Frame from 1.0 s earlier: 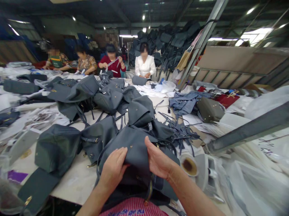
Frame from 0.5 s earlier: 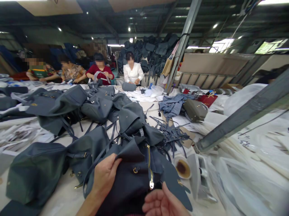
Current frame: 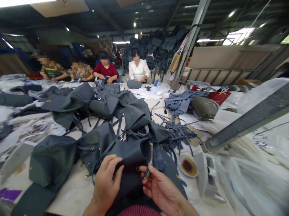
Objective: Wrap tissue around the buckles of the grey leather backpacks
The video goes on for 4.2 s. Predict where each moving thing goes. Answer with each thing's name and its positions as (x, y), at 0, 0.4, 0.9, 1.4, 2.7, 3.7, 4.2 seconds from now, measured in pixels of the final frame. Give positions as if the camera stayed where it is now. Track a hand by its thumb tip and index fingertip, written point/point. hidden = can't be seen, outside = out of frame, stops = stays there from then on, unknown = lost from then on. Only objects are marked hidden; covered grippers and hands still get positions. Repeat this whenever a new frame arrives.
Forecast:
grey leather backpack: (129, 168) (123, 169) (123, 166) (125, 164) (128, 161) (126, 162) (126, 163)
left hand: (121, 166)/(123, 164) (139, 185)/(139, 183) (135, 179)/(140, 183) (118, 165)/(117, 175) (132, 171)/(140, 170) (128, 166)/(130, 175) (125, 166)/(128, 172)
right hand: (147, 164)/(139, 169) (141, 165)/(135, 167) (138, 164)/(134, 167) (137, 165)/(134, 168) (139, 167)/(138, 169) (132, 163)/(131, 168) (130, 166)/(128, 168)

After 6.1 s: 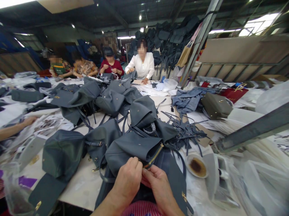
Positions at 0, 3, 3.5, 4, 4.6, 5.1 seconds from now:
grey leather backpack: (134, 160) (136, 186) (130, 186) (130, 184) stops
right hand: (142, 167)/(139, 167) (150, 160)/(147, 162) (150, 167)/(144, 167) (153, 175)/(151, 183) (152, 174)/(150, 178) (152, 169)/(148, 168)

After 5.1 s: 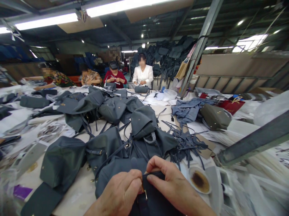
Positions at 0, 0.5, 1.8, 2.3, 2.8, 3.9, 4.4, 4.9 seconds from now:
grey leather backpack: (135, 187) (133, 186) hidden hidden (75, 140) (67, 140) stops
grey leather backpack: (104, 149) (104, 149) (104, 149) (104, 149) (104, 149) (130, 146) (140, 171) (142, 169)
right hand: (152, 178)/(149, 177) (149, 178)/(147, 175) (152, 127)/(152, 124) (150, 160)/(150, 162) (120, 145)/(120, 143) (146, 152)/(143, 150) (154, 190)/(151, 211) unknown

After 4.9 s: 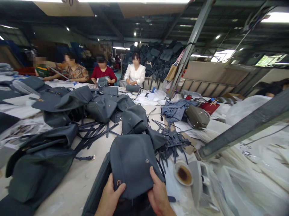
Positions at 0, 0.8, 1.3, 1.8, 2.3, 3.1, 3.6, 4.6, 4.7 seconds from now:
left hand: (123, 183)/(119, 171) (142, 167)/(144, 171) (78, 203)/(89, 182) (125, 195)/(119, 215) (110, 185)/(110, 198) (106, 181)/(107, 181) (106, 182)/(108, 186) (105, 179)/(106, 187) (106, 178)/(106, 186)

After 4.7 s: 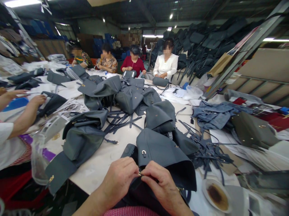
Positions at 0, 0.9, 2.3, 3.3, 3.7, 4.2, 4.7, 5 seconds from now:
left hand: (137, 170)/(137, 178) (135, 172)/(139, 176) (141, 172)/(141, 178) (139, 168)/(139, 174) (138, 177)/(135, 186) (144, 168)/(143, 174) (135, 160)/(139, 164) (137, 169)/(139, 173)
right hand: (143, 175)/(141, 182) (141, 174)/(142, 184) (144, 170)/(145, 179) (143, 170)/(144, 179) (145, 166)/(147, 176) (146, 167)/(149, 178) (143, 168)/(145, 177) (140, 171)/(140, 177)

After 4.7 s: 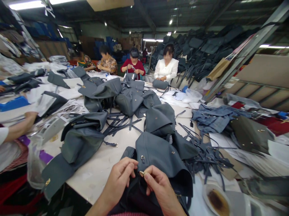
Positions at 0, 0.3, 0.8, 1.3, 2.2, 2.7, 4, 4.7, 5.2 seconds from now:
grey leather backpack: (160, 168) (159, 169) (160, 170) (160, 170) (160, 169) (160, 170) (163, 174) (160, 180) (160, 186)
left hand: (135, 163)/(139, 167) (137, 173)/(139, 177) (137, 173)/(137, 181) (133, 172)/(135, 172) (134, 181)/(134, 189) (134, 171)/(136, 179) (131, 170)/(134, 155) (143, 161)/(144, 156) (124, 178)/(147, 172)
right hand: (144, 171)/(145, 181) (141, 174)/(140, 181) (141, 174)/(142, 181) (142, 173)/(141, 179) (142, 172)/(141, 178) (140, 176)/(140, 183) (144, 173)/(141, 178) outside/(186, 212) (172, 180)/(169, 186)

